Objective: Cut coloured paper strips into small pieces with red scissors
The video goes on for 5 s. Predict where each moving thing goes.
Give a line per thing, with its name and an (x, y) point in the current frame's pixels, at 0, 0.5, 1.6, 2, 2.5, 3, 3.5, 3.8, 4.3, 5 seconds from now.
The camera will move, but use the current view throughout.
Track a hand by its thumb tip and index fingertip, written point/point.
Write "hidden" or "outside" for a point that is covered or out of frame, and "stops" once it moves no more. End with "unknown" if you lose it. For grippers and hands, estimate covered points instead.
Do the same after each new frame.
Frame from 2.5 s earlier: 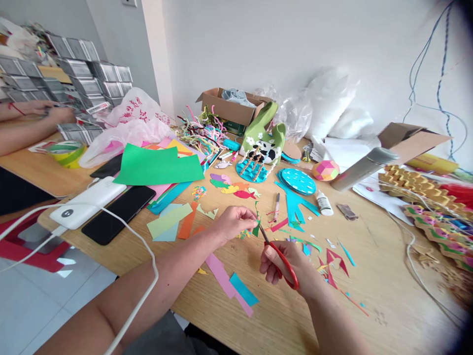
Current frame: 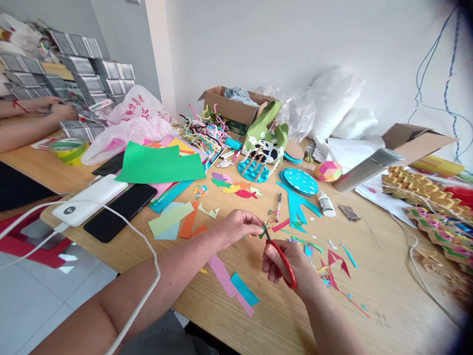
right hand: (259, 247)/(267, 261) (260, 247)/(265, 264) (259, 250)/(267, 262) (259, 250)/(267, 263) (259, 249)/(267, 263) (260, 249)/(267, 264) (259, 249)/(269, 262) (258, 249)/(269, 262) (258, 246)/(269, 258) (263, 235)/(267, 237)

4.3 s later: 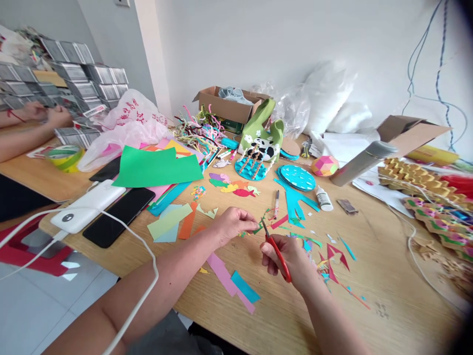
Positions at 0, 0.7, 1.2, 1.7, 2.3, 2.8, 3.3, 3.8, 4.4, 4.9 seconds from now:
red scissors: (276, 250) (277, 245) (283, 243) (277, 251) (299, 251) (272, 252) (276, 250) stops
small green paper strip: (258, 229) (261, 227) (265, 225) (262, 237) (262, 220) (254, 210) (259, 218) stops
left hand: (261, 227)/(259, 227) (262, 226)/(260, 225) (243, 226)/(240, 228) (263, 229)/(267, 228) (265, 225)/(262, 226) (258, 215)/(252, 217) (262, 224)/(256, 225) (263, 224)/(257, 228) stops
right hand: (256, 244)/(268, 255) (261, 233)/(265, 235) (268, 233)/(272, 233) (268, 240)/(270, 242) (280, 234)/(280, 236) (253, 241)/(260, 256) (256, 238)/(260, 256) (255, 241)/(259, 255) stops

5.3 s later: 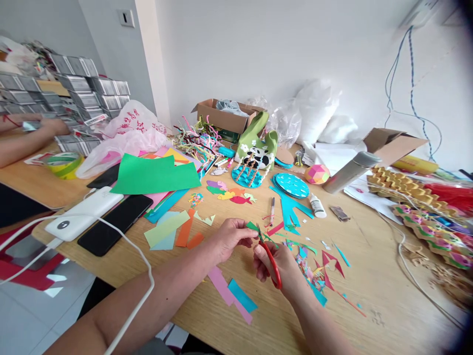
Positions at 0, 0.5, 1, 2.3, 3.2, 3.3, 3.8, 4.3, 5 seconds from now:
small green paper strip: (253, 227) (253, 227) (253, 226) (255, 227) (259, 227) (259, 227) (260, 229) stops

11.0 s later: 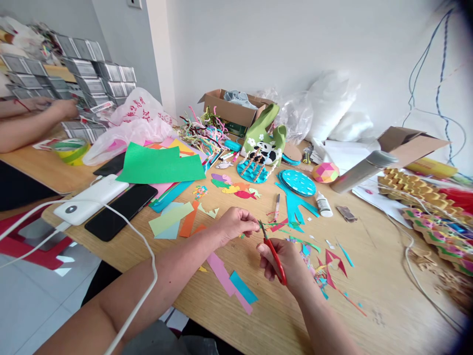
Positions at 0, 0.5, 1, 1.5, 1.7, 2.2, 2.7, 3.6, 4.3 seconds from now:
red scissors: (273, 252) (273, 251) (274, 251) (284, 246) (284, 246) (280, 248) (279, 256) (263, 255) (271, 270)
small green paper strip: (260, 225) (257, 225) (259, 228) (263, 230) (263, 230) (261, 235) (248, 204) (244, 201) (244, 200)
left hand: (260, 227)/(258, 229) (251, 220)/(250, 219) (259, 227)/(259, 226) (265, 234)/(259, 230) (264, 236)/(260, 233) (266, 232)/(269, 235) (247, 202)/(246, 203) (242, 199)/(240, 200) (242, 199)/(241, 200)
right hand: (253, 246)/(264, 259) (253, 245)/(265, 257) (254, 245)/(265, 256) (259, 238)/(267, 239) (260, 237)/(268, 241) (264, 241)/(269, 242) (278, 250)/(275, 254) (268, 253)/(259, 250) (276, 269)/(267, 269)

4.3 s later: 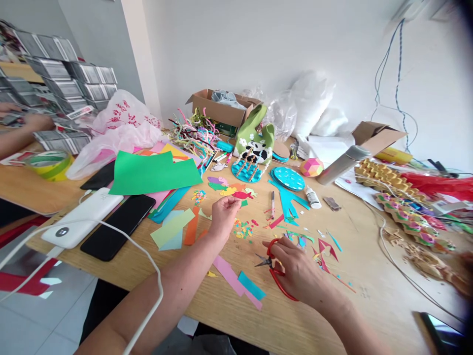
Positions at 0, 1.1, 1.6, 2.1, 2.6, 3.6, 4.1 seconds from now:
red scissors: (275, 266) (247, 256) (266, 259) (255, 253) (281, 234) (270, 247) (271, 246)
small green paper strip: (244, 203) (234, 196) (237, 199) (241, 201) (263, 222) (252, 207) (252, 208)
left hand: (242, 202)/(241, 203) (231, 195)/(230, 197) (237, 198)/(233, 197) (240, 200)/(236, 197) (263, 220)/(257, 210) (254, 209)/(250, 210) (253, 210)/(249, 213)
right hand: (280, 265)/(272, 266) (251, 252)/(247, 255) (271, 258)/(261, 257) (261, 253)/(255, 252) (262, 225)/(269, 226) (252, 241)/(262, 253) (253, 237)/(262, 252)

